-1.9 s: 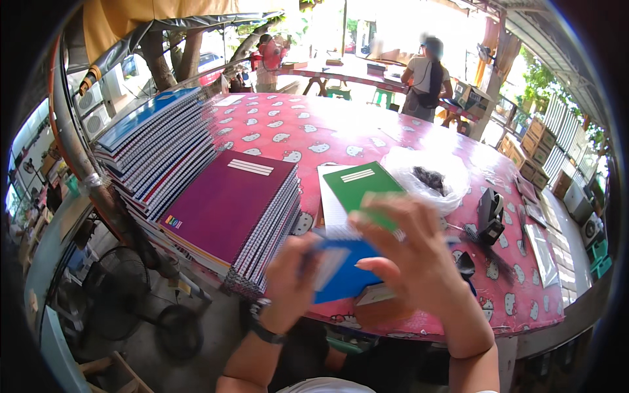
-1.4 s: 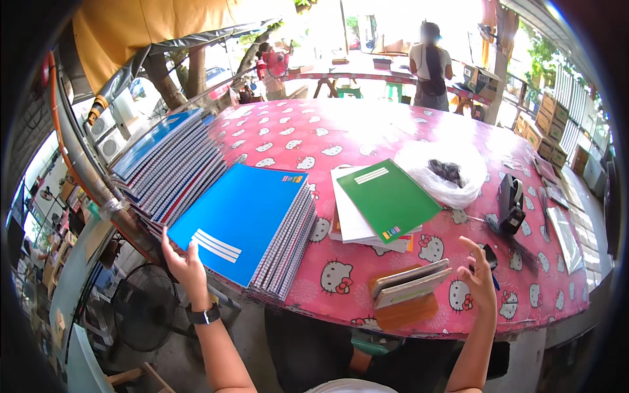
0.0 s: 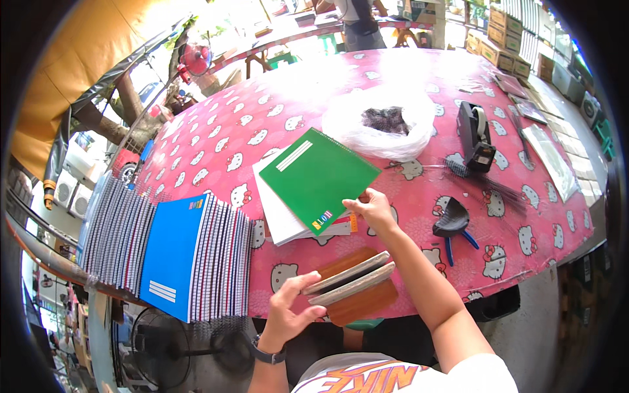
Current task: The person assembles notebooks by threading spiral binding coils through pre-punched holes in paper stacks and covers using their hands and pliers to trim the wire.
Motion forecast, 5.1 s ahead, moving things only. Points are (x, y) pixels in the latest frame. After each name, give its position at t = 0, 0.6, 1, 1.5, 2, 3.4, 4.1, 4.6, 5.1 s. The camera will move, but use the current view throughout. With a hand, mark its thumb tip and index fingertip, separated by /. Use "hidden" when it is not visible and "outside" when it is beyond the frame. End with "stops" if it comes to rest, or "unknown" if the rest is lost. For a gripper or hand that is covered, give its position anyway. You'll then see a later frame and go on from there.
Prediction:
green notebook: (318, 179) (318, 177) (317, 179) (318, 179) (318, 179) (307, 170) (306, 147) (324, 196) (348, 248)
left hand: (325, 305)/(312, 273) (334, 230)/(319, 199) (332, 232)/(317, 203) unknown
right hand: (344, 199)/(348, 196) (362, 202)/(355, 194) (363, 202)/(356, 196) (362, 204)/(356, 196) (362, 205)/(357, 196) (330, 194)/(339, 192) (415, 214)/(413, 187) (414, 236)/(412, 223) (401, 259)/(398, 245)

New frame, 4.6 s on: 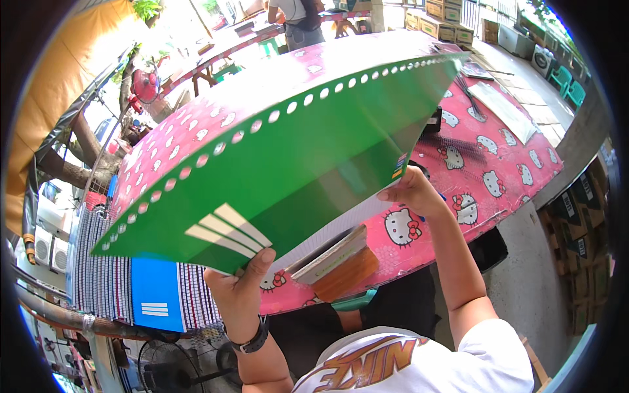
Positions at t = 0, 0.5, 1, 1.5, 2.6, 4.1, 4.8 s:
green notebook: (285, 172) (320, 222) (291, 256) (300, 237) (288, 243) (269, 237) (271, 243)
black rubber pad: (412, 177) (412, 177) (412, 177) (412, 177) (412, 177) (412, 177) (399, 182)
left hand: (267, 247)/(255, 239) (276, 265)/(263, 257) (235, 269)/(194, 235) (232, 218)/(226, 203) (384, 269)/(337, 218) (362, 257)/(364, 236) (371, 246)/(365, 237)
right hand: (378, 195)/(374, 183) (374, 225)/(368, 212) (388, 265)/(392, 193) (355, 258)/(359, 241) (459, 160)/(456, 132) (397, 247)/(378, 221) (409, 194)/(387, 179)

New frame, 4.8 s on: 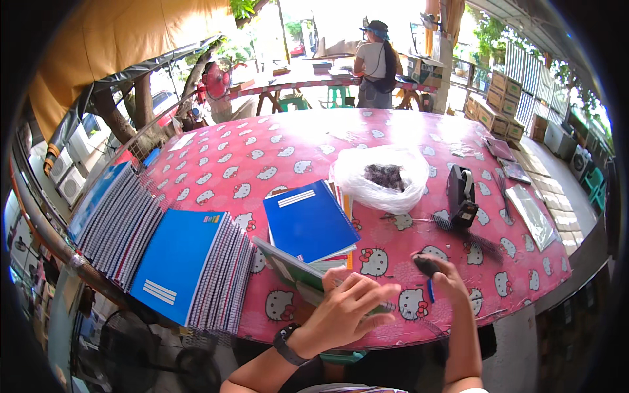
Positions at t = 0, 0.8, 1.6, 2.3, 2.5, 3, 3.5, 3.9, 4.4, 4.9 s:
green notebook: (307, 282) (299, 282) (297, 273) (331, 289) (321, 284) (327, 282) (329, 281) (335, 283) (339, 285) (358, 276)
black rubber pad: (427, 264) (431, 283) (379, 284) (359, 275) (354, 269) (326, 260) (308, 250) (293, 243) (371, 224) (427, 258)
black spiral coil: (405, 316) (419, 316) (400, 311) (393, 305) (367, 294) (348, 281) (350, 282) (347, 278) (354, 276) (361, 263)
left hand: (390, 311)/(388, 302) (380, 304)/(367, 290) (367, 298)/(357, 269) (351, 297)/(331, 244) (308, 266)/(264, 224) (286, 255)/(270, 227) (285, 252)/(272, 229) (285, 253)/(274, 232) (306, 284)/(297, 255) (328, 303)/(314, 297)
right hand: (431, 277)/(416, 258) (479, 283)/(419, 280) (396, 297)/(378, 278) (371, 289)/(356, 274) (380, 281)/(354, 264) (349, 264)/(329, 259) (320, 253)/(316, 240) (311, 238)/(302, 239) (375, 229)/(382, 212) (423, 303)/(452, 272)

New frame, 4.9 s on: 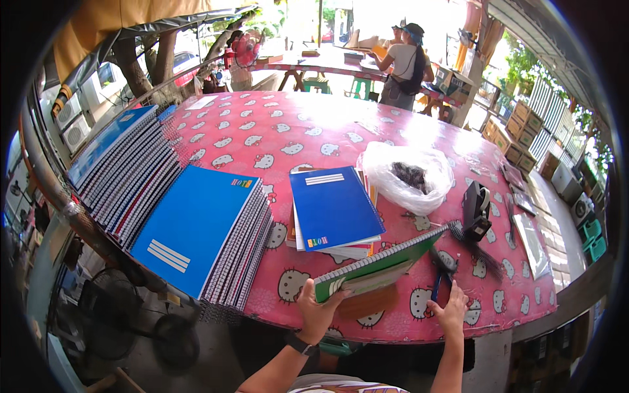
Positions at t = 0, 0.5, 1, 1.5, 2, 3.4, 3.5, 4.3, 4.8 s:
green notebook: (378, 267) (381, 263) (385, 258) (382, 259) (375, 262) (216, 226) (212, 226) (199, 217) (199, 217)
dark blue notebook: (334, 207) (334, 207) (334, 207) (334, 207) (334, 207) (334, 207) (334, 207) (332, 195) (328, 172)
blue-handled pliers: (441, 280) (446, 288) (342, 302) (340, 304) (387, 296) (454, 286) (454, 287) (455, 287) (496, 292)
black spiral coil: (383, 254) (386, 249) (383, 247) (380, 247) (377, 247) (256, 210) (247, 219) (230, 230) (230, 230)
left hand: (345, 291)/(330, 282) (331, 267)/(326, 256) (334, 271)/(329, 258) (333, 273)/(326, 261) (323, 268)/(315, 254) (265, 193)/(258, 174) (258, 208)/(259, 176) (367, 245)/(360, 216) (321, 152)/(321, 159)
right hand: (426, 304)/(456, 280) (453, 295)/(442, 284) (340, 327)/(353, 291) (337, 328)/(355, 292) (383, 316)/(391, 285) (445, 297)/(459, 287) (445, 297)/(460, 287) (448, 297)/(462, 286) (423, 276)/(433, 259)

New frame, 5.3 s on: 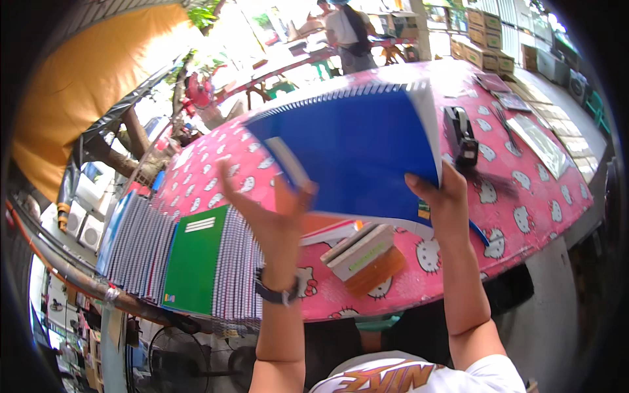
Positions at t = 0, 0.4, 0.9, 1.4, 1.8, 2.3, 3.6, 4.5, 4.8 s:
dark blue notebook: (349, 155) (335, 189) (359, 209) (316, 255) (313, 260) (312, 251) (311, 249) (296, 250) (299, 247)
black rubber pad: (432, 207) (432, 207) (432, 207) (432, 207) (432, 207) (432, 207) (432, 207) (432, 207) (426, 218)
black spiral coil: hidden hidden hidden hidden hidden hidden (402, 254) (424, 275) (425, 282)
left hand: (286, 178)/(226, 164) (282, 226)/(275, 211) (300, 248)/(296, 241) (251, 245)/(255, 232) (245, 238)/(251, 225) (389, 265)/(367, 233) (384, 260)/(384, 249) (387, 257)/(384, 253) (392, 254)/(384, 250)
right hand: (408, 176)/(409, 165) (402, 203)/(400, 193) (399, 205)/(396, 191) (380, 278)/(375, 266) (459, 183)/(459, 179) (463, 187)/(466, 179) (409, 261)/(395, 231) (412, 230)/(415, 198) (422, 231)/(420, 211)

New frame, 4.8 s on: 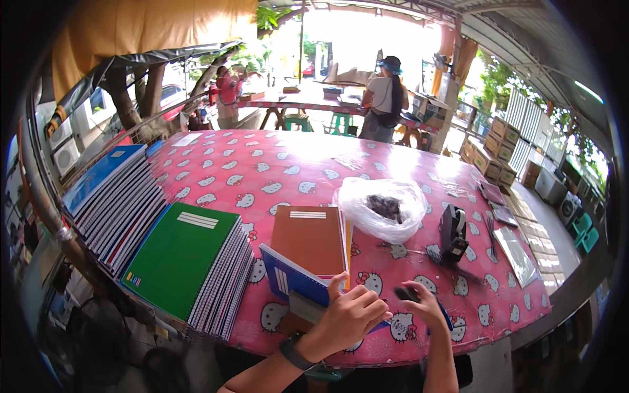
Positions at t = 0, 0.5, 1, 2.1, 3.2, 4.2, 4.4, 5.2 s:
dark blue notebook: (303, 285) (297, 285) (299, 288) (295, 286) (322, 295) (320, 295) (327, 297) (332, 296)
black rubber pad: (407, 294) (392, 343) (409, 294) (376, 294) (356, 271) (316, 262) (316, 249) (371, 269)
black spiral coil: (412, 344) (418, 323) (414, 324) (392, 325) (366, 301) (340, 290) (347, 289) (342, 286)
left hand: (389, 315)/(382, 310) (388, 317)/(384, 310) (379, 312)/(363, 298) (356, 308)/(348, 274) (292, 269)/(271, 240) (280, 264)/(269, 244) (280, 264)/(271, 244) (302, 298)/(283, 272)
right hand: (403, 304)/(403, 286) (399, 364)/(383, 341) (420, 303)/(392, 289) (385, 307)/(366, 295) (348, 279)/(346, 264) (325, 257)/(308, 243) (322, 251)/(306, 238) (366, 279)/(372, 255)

